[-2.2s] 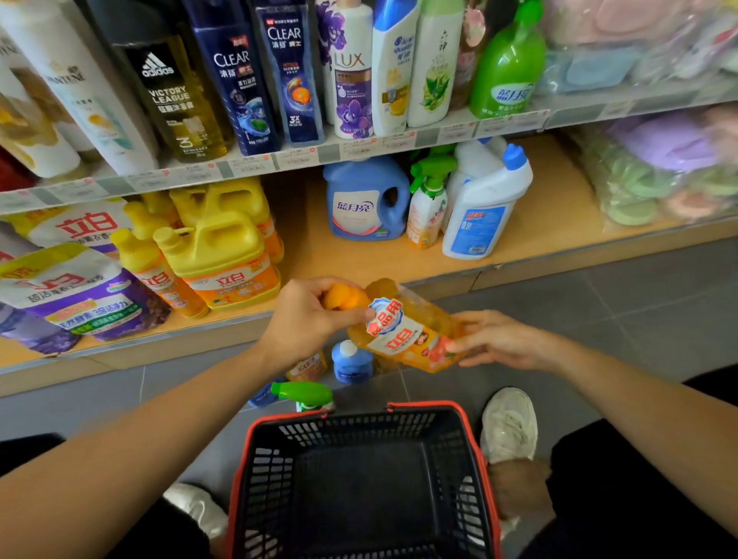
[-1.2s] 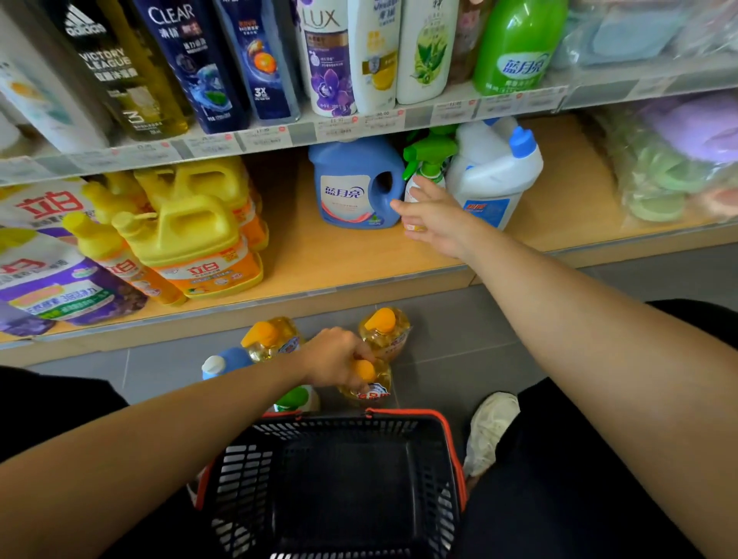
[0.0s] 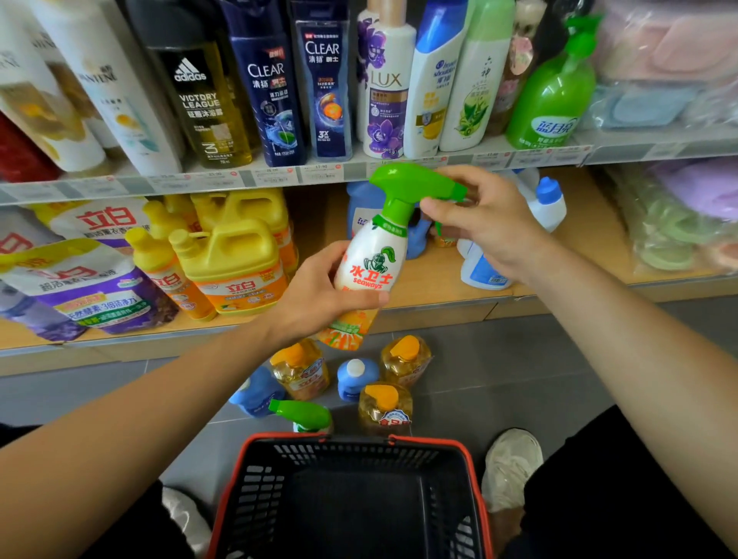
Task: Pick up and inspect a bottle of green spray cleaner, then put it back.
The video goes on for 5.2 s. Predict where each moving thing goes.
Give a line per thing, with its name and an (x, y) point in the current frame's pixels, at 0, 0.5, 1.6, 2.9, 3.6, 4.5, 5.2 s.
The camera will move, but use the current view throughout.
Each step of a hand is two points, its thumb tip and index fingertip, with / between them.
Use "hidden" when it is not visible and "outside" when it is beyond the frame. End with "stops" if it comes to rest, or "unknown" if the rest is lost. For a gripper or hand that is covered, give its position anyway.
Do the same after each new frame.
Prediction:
spray cleaner bottle with green trigger: (371, 263) (353, 293) (349, 294) (370, 295) (359, 295) (361, 302) (353, 288)
left hand: (387, 299)/(371, 257) (352, 326)/(344, 267) (356, 328)/(348, 287) (408, 323)/(357, 271) (382, 325)/(370, 280) (373, 334)/(374, 296) (372, 302)/(354, 271)
right hand: (423, 205)/(425, 184) (397, 289)/(377, 255) (389, 269)/(379, 233) (371, 237)/(396, 233) (415, 209)/(428, 186) (415, 206)/(417, 182) (390, 265)/(391, 245)

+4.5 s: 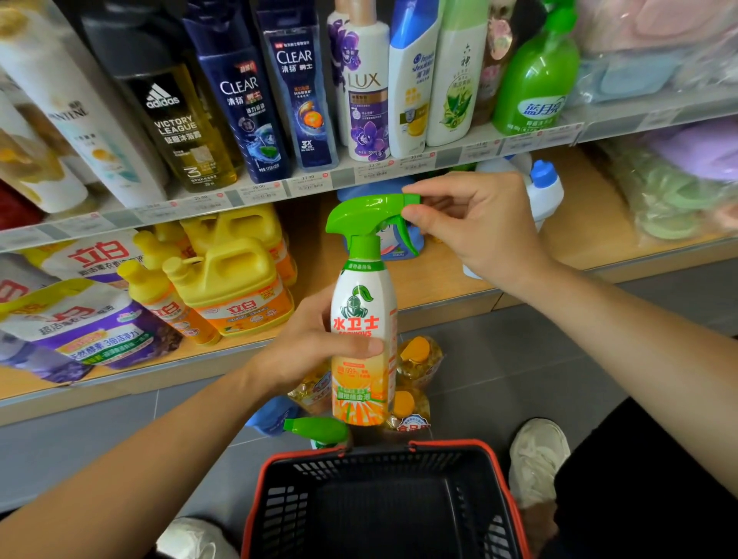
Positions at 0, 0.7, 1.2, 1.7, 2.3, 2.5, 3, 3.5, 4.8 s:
spray cleaner bottle with green trigger: (364, 315) (354, 300) (384, 309) (379, 266) (409, 259) (395, 247) (389, 262) (392, 254) (397, 255)
left hand: (380, 345)/(377, 304) (375, 313)/(354, 280) (358, 308)/(369, 269) (380, 317)/(360, 302) (371, 312)/(379, 312) (362, 296)/(355, 289) (380, 282)/(353, 221) (382, 287)/(392, 250) (368, 336)/(365, 321)
right hand: (409, 208)/(407, 183) (389, 271)/(388, 250) (391, 286)/(380, 290) (414, 249)/(397, 247) (417, 248)/(407, 243) (409, 246)/(400, 257) (385, 306)/(385, 224) (384, 303)/(388, 225) (405, 264)/(407, 218)

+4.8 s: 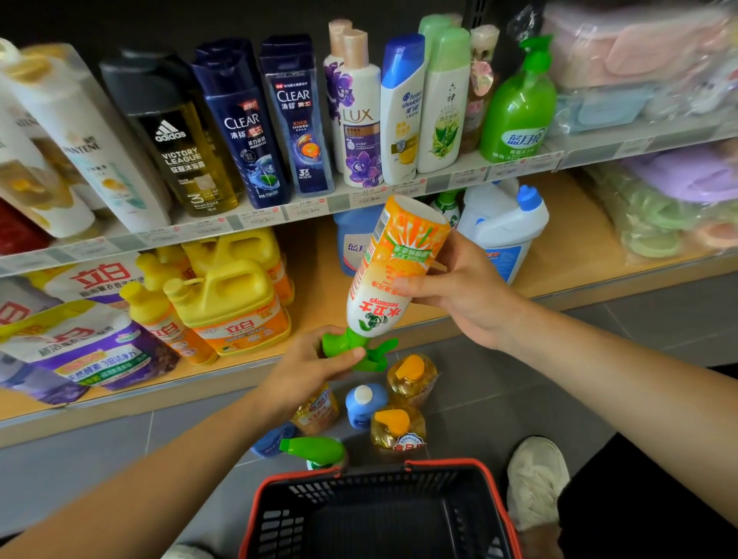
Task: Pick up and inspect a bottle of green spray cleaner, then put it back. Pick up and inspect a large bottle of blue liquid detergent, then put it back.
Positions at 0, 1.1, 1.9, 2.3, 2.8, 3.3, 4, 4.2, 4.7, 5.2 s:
spray cleaner bottle with green trigger: (390, 277) (354, 361) (332, 381) stops
large blue laundry detergent jug: (361, 239) (371, 243) (370, 265) (376, 287) (328, 322) (321, 327) (322, 357) (336, 340) (350, 306) (379, 358)
left hand: (363, 355)/(360, 340) (360, 355)/(354, 332) (335, 323)/(334, 317) (297, 277)/(272, 255) (299, 234)/(292, 214) (278, 255)/(248, 245) (285, 271)/(265, 258) (292, 252)/(267, 227) (333, 312)/(331, 282) (337, 388)/(352, 358)
right hand: (397, 285)/(399, 241) (404, 261)/(418, 229) (377, 280)/(383, 261) (376, 286)/(401, 274) (363, 304)/(381, 288) (327, 337)/(370, 314) (355, 336)/(367, 322) (343, 335)/(370, 321) (379, 272)/(415, 282) (430, 273)/(442, 310)

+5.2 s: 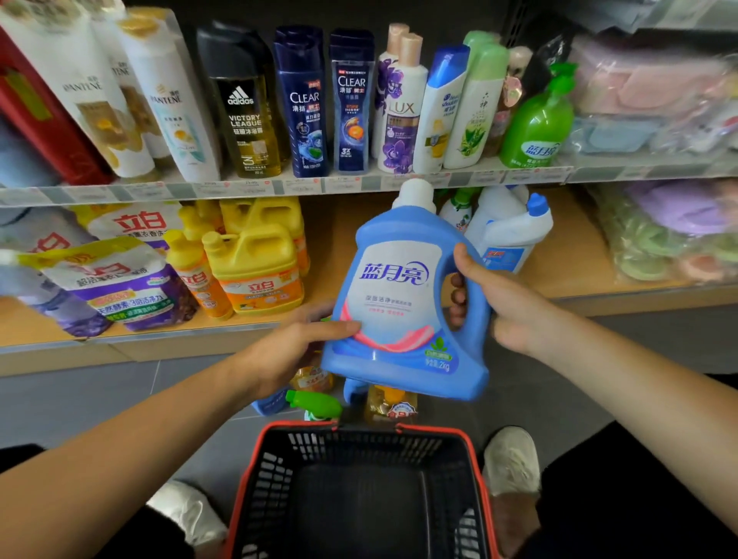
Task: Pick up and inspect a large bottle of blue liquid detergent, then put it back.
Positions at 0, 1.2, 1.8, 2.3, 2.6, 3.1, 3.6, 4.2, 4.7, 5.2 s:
large blue laundry detergent jug: (406, 300) (344, 290) (362, 287) (378, 284) (378, 279) (386, 275) (384, 293) (355, 326) (313, 279) (313, 238)
left hand: (359, 332)/(371, 314) (311, 327)/(292, 273) (325, 302)/(334, 305) (327, 291)/(315, 270) (350, 324)/(328, 266) (346, 335)/(334, 298) (307, 265)/(311, 278) (370, 286)/(373, 308) (317, 247)/(310, 273) (264, 207)/(283, 228)
right hand: (450, 246)/(454, 282) (406, 287)/(389, 287) (409, 258)/(395, 250) (414, 249)/(406, 243) (413, 241)/(405, 239) (422, 233)/(412, 232) (403, 244)/(394, 252) (362, 320)/(364, 319) (356, 336)/(361, 251) (347, 337)/(350, 271)

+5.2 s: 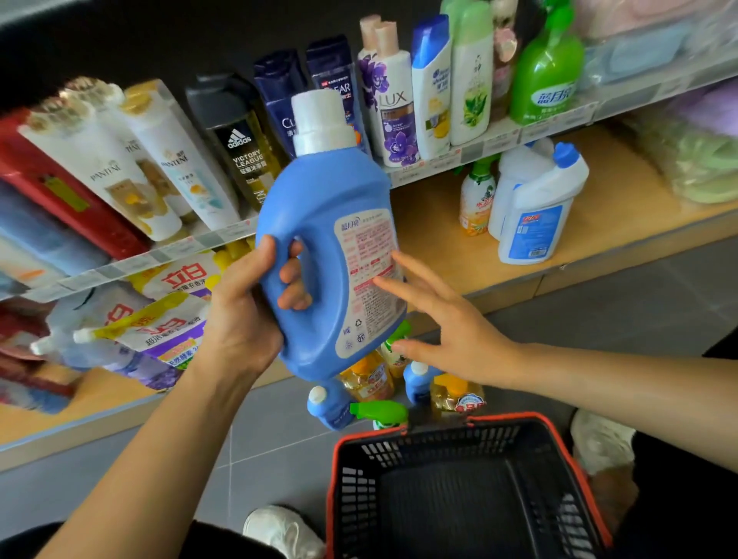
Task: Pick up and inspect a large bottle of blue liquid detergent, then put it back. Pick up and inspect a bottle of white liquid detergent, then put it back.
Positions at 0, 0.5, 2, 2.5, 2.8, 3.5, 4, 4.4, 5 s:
large blue laundry detergent jug: (332, 256) (386, 288) (430, 222) (426, 212) stops
white angled-neck bottle with blue cap: (540, 213) (540, 213) (537, 212) (523, 222) (491, 247) (385, 307) (359, 316) (350, 324) (382, 318)
left hand: (280, 238)/(303, 253) (376, 272)/(364, 307) (438, 240)/(421, 257) (443, 267)/(434, 259) (468, 285)/(442, 238) (385, 339)/(367, 290) (352, 352)/(338, 302) (355, 353)/(339, 308) (377, 349)/(379, 312)
right hand: (392, 343)/(379, 276) (427, 206)/(428, 209) (538, 182)/(590, 146) (520, 195)/(529, 179) (482, 200)/(495, 191) (447, 277)/(426, 263) (396, 276)/(409, 270) (408, 288)/(399, 269) (419, 213)/(389, 225)

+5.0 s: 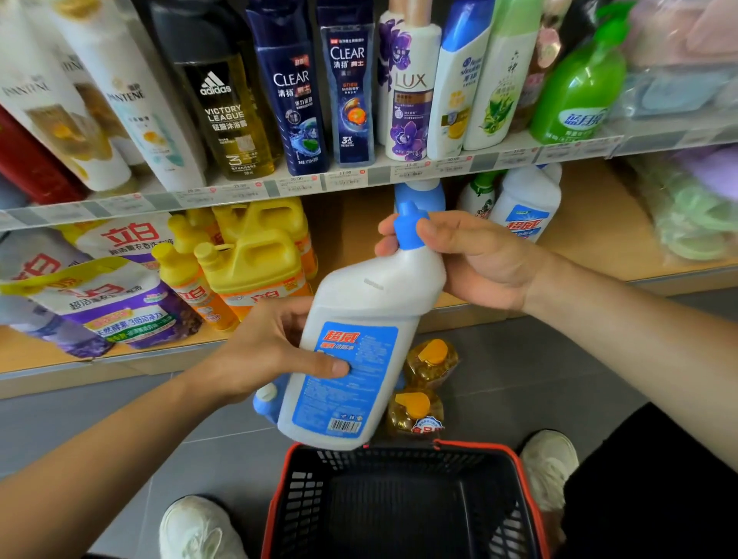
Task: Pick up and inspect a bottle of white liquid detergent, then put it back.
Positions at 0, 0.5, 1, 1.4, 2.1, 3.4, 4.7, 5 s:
white angled-neck bottle with blue cap: (355, 343) (352, 338) (351, 330) (346, 278) (309, 279) (392, 397) (399, 403) (410, 374)
left hand: (342, 373)/(352, 327) (352, 353)/(353, 313) (356, 342)/(354, 313) (342, 298)/(340, 275) (285, 270)/(327, 267) (302, 362)/(319, 351) (353, 397)/(373, 356) (373, 412)/(367, 347)
right hand: (422, 227)/(383, 233) (412, 215)/(395, 224) (414, 216)/(411, 217) (367, 351)/(348, 303) (357, 324)/(360, 251) (397, 429)/(400, 324) (392, 415)/(399, 333) (434, 361)/(440, 305)

